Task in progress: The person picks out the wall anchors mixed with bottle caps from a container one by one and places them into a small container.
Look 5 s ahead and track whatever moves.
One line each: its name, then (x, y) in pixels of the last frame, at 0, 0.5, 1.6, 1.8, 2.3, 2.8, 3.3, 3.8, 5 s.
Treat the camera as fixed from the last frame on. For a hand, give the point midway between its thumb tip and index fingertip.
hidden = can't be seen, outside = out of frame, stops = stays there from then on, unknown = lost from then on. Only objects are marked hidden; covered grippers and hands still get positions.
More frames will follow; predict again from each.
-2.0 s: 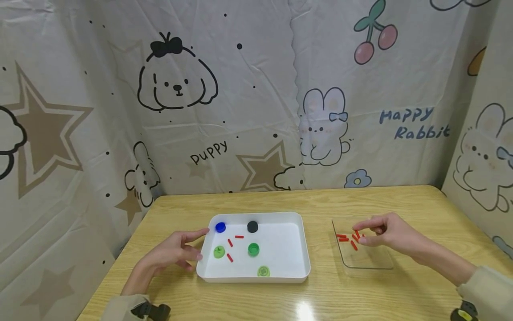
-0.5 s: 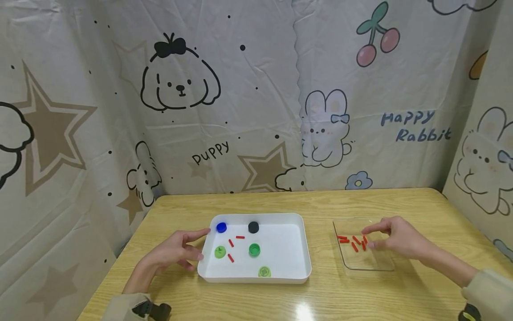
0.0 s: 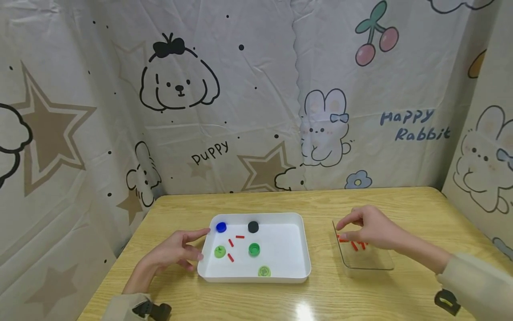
right hand: (336, 232) (306, 234) (261, 233) (255, 232) (246, 232) (244, 234) (241, 234) (240, 231) (244, 233)

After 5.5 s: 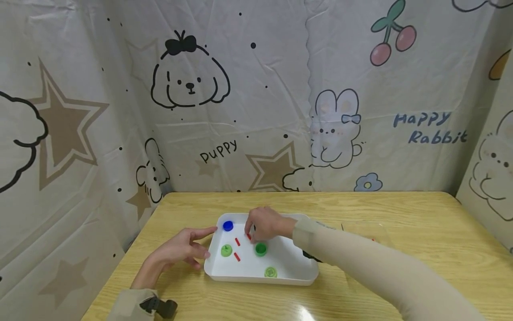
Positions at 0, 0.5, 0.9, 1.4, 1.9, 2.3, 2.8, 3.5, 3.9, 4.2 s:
red wall anchor: (249, 236) (248, 238) (247, 239) (242, 235) (241, 232) (244, 227) (255, 224) (280, 222) (298, 221) (316, 224)
right hand: (248, 236) (246, 238) (245, 238) (241, 235) (242, 231) (245, 227) (254, 223) (279, 222) (297, 221) (314, 223)

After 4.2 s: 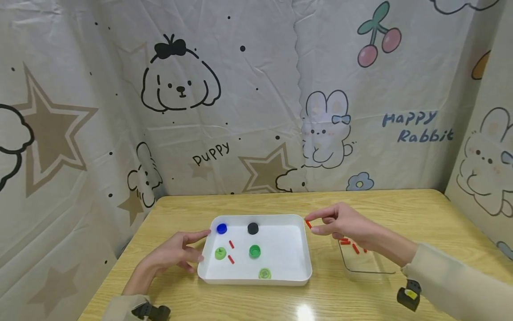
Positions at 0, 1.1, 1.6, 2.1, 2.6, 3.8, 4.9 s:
red wall anchor: (308, 224) (350, 235) (350, 237) (350, 241) (350, 250) hidden hidden
right hand: (306, 223) (346, 234) (347, 235) (347, 240) (349, 237) (281, 240) (240, 235)

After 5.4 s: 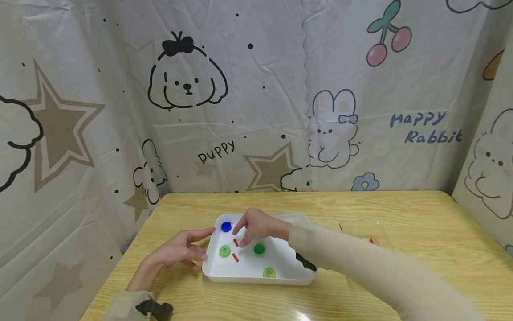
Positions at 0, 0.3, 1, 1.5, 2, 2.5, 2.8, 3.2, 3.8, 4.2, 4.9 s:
red wall anchor: (236, 243) (236, 243) (236, 243) (236, 242) (236, 243) (232, 239) (231, 239) (233, 236) (237, 232) (245, 230) (267, 231)
right hand: (237, 238) (235, 239) (235, 243) (235, 243) (234, 242) (232, 239) (231, 239) (232, 236) (237, 233) (244, 231) (267, 232)

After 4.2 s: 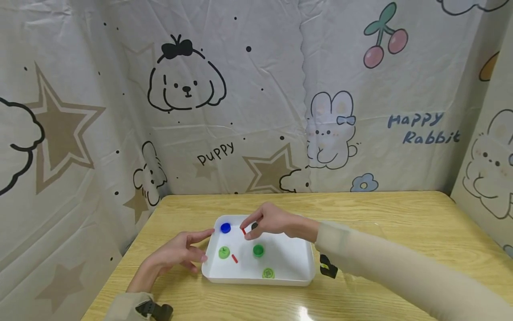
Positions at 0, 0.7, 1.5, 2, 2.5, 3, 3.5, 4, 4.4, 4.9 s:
red wall anchor: (244, 231) (266, 232) (301, 238) (328, 240) (354, 241) (372, 244) stops
right hand: (243, 232) (265, 232) (298, 237) (324, 239) (350, 239) (365, 241) (371, 244) stops

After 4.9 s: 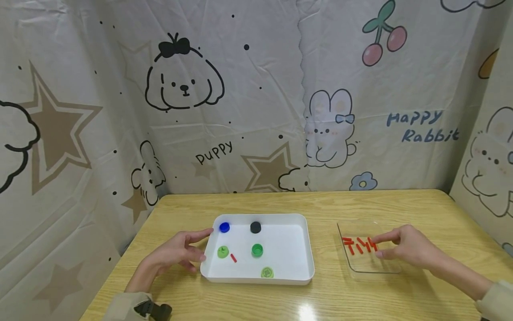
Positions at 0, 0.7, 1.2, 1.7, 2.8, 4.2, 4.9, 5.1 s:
red wall anchor: (374, 245) (372, 257) (372, 257) hidden hidden hidden hidden hidden
right hand: (369, 245) (349, 236) (305, 239) (270, 242) (239, 250) (234, 257) stops

